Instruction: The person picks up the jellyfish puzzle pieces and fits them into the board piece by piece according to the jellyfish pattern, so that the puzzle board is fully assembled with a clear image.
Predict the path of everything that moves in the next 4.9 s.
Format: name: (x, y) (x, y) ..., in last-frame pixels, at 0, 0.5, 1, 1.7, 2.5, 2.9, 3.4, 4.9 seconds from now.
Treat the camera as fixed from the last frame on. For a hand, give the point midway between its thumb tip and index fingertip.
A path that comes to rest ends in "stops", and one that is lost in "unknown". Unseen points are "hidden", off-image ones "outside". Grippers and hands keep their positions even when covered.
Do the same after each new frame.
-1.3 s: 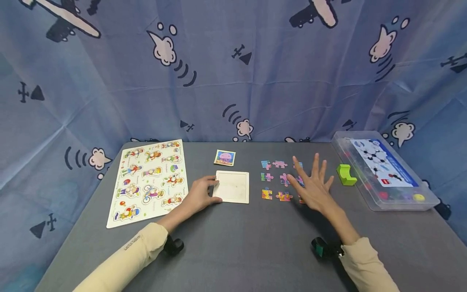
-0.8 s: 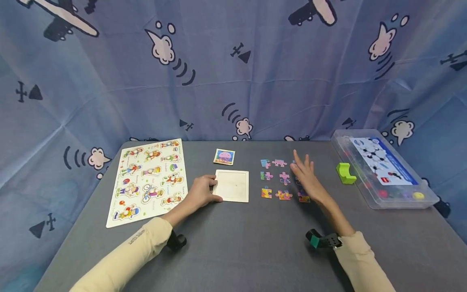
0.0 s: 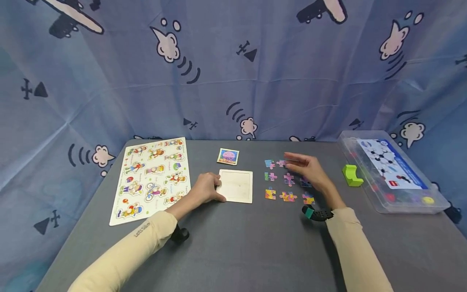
blue and pink corner puzzle piece: (270, 164) (270, 164) (270, 164) (270, 164) (270, 164) (269, 164) (269, 164) (266, 173)
right hand: (293, 160) (288, 161) (285, 161) (283, 161) (283, 161) (280, 162) (279, 161) (277, 168)

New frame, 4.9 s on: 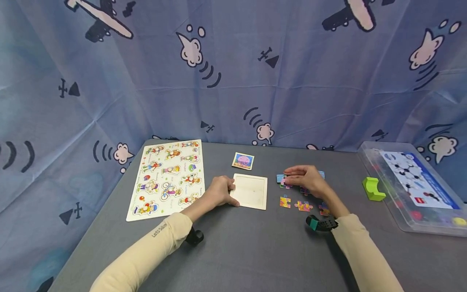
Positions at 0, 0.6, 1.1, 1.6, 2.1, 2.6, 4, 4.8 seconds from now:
blue and pink corner puzzle piece: (282, 179) (274, 180) (267, 182) (259, 183) (251, 182) (243, 182) stops
right hand: (293, 175) (287, 177) (279, 178) (271, 180) (264, 179) (254, 180) (251, 179) (266, 173)

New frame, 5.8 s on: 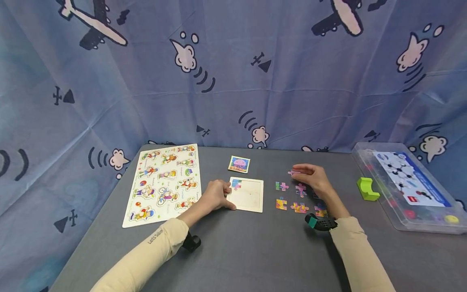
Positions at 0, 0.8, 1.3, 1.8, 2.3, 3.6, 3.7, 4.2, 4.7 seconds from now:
pink edge puzzle piece: (294, 173) (294, 173) (294, 173) (293, 171) (292, 173) (285, 173) (285, 173) (284, 171) (275, 176)
right hand: (300, 171) (306, 172) (306, 172) (305, 171) (304, 173) (296, 173) (296, 172) (296, 172) (287, 176)

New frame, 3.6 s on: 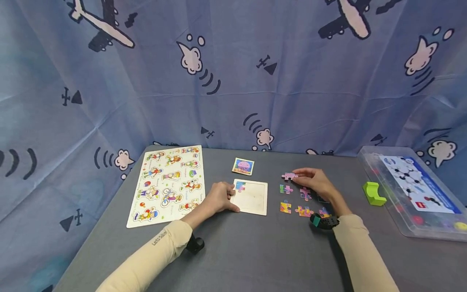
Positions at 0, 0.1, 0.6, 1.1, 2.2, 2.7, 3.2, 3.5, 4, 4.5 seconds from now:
pink edge puzzle piece: (290, 176) (289, 176) (289, 174) (279, 179) (257, 183) (254, 184) (250, 185) stops
right hand: (301, 176) (301, 175) (300, 175) (291, 179) (268, 183) (265, 183) (261, 185) stops

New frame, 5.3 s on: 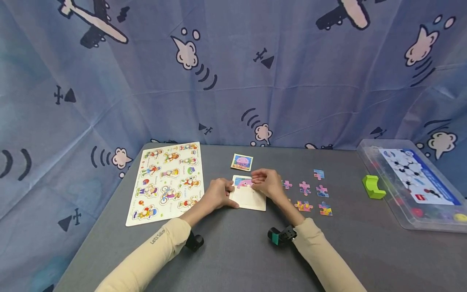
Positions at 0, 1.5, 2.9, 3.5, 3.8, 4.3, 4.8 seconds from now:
right hand: (260, 181) (305, 169) (330, 173) (330, 172) (331, 171) (328, 172) (321, 172)

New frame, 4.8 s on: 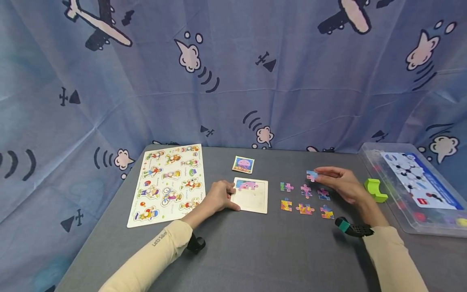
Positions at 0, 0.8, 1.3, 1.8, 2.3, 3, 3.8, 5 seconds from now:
blue corner puzzle piece with pink patch: (312, 175) (298, 181) (289, 184) (278, 185) (267, 186) (260, 186) stops
right hand: (323, 175) (309, 180) (300, 183) (288, 183) (279, 183) (271, 185) (270, 183) (299, 179)

